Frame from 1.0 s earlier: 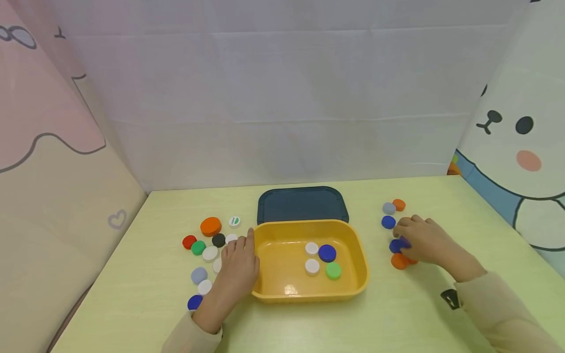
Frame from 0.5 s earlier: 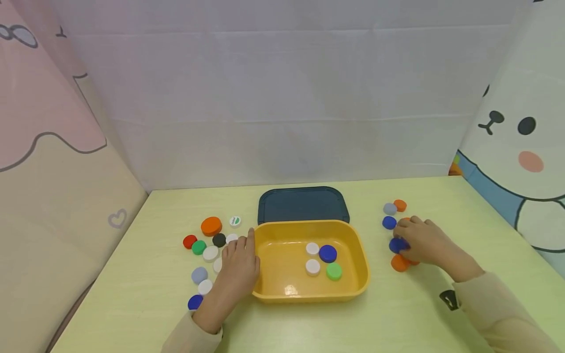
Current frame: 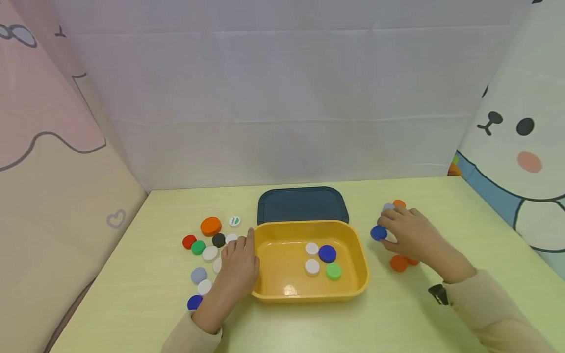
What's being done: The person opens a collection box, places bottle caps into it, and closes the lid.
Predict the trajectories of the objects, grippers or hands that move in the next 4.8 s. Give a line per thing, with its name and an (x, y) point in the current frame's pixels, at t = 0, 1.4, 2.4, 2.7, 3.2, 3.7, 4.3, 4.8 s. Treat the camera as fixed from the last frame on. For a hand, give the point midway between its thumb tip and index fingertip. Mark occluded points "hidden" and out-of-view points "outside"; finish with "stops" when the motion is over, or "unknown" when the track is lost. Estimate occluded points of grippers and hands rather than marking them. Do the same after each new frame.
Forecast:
blue bottle cap: (379, 233) (322, 275) (322, 281) stops
small orange bottle cap: (399, 264) (399, 264) (399, 264) (399, 264) (399, 264) (399, 261) (399, 260) (385, 239)
right hand: (380, 236) (320, 276) (330, 260) (349, 244) (385, 248) (396, 263) (396, 264) (383, 243)

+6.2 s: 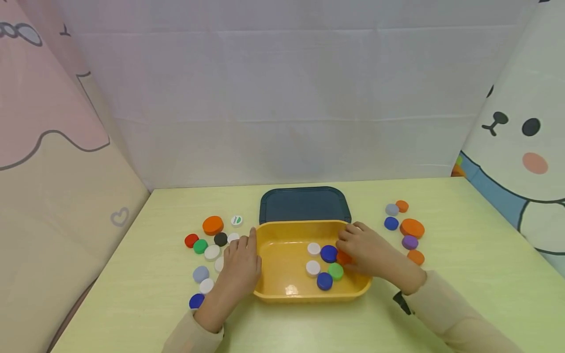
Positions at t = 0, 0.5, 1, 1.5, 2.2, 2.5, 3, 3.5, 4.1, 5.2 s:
small orange bottle cap: (416, 257) (416, 257) (416, 257) (416, 257) (416, 257) (415, 257) (414, 256) (396, 240) (354, 236) (323, 257)
right hand: (341, 260) (341, 262) (343, 251) (372, 235) (412, 255) (415, 260) (413, 259) (397, 243) (354, 237) (320, 260)

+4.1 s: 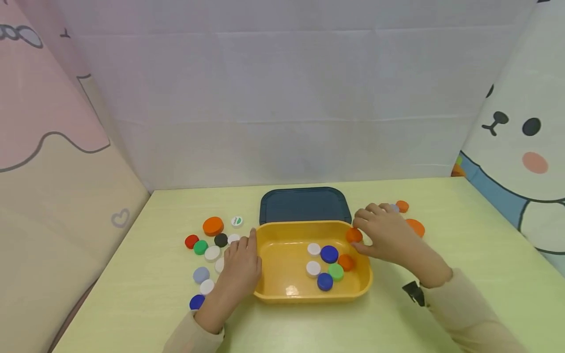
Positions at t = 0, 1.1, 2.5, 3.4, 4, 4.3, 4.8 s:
small orange bottle cap: (354, 236) (323, 257) stops
blue bottle cap: (391, 224) (391, 224) (391, 224) (391, 223) (391, 221) (387, 217) (363, 219)
right hand: (354, 237) (320, 260) (378, 224) (388, 222) (389, 221) (385, 219) (362, 220)

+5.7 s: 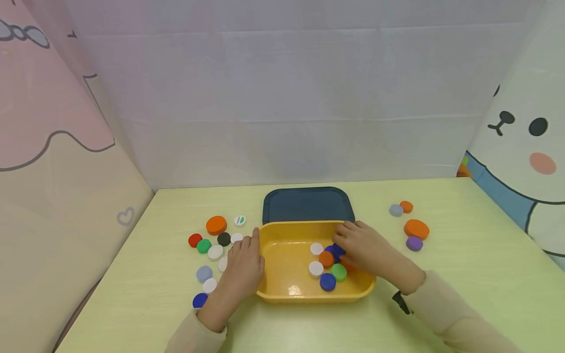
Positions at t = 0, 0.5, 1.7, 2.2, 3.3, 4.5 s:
purple bottle cap: (414, 243) (414, 243) hidden (414, 241) (408, 239) (349, 251)
right hand: (337, 252) (336, 253) (377, 229) (406, 238) (406, 242) (349, 253)

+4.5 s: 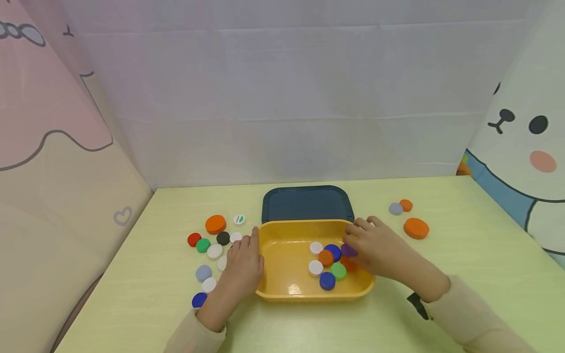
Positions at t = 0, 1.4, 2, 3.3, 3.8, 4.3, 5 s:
purple bottle cap: (349, 250) (351, 280) stops
large orange bottle cap: (417, 228) (417, 228) (417, 228) (417, 228) (414, 227) (415, 227) (400, 220)
right hand: (348, 252) (345, 275) (348, 243) (403, 224) (407, 228) (409, 228) (393, 221)

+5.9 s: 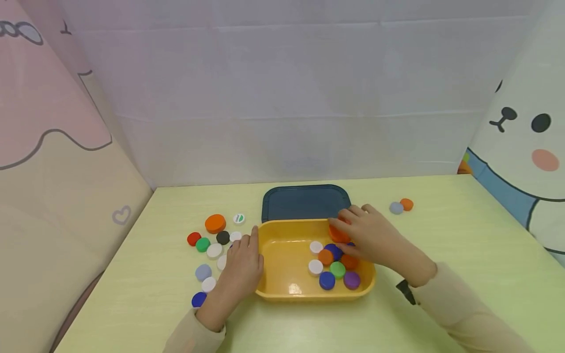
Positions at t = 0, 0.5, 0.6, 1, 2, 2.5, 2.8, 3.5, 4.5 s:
large orange bottle cap: (341, 231) (312, 253) (310, 255) stops
right hand: (333, 236) (304, 257) (303, 259) (300, 262) (327, 233) (359, 212) (375, 206) (392, 206) (392, 204)

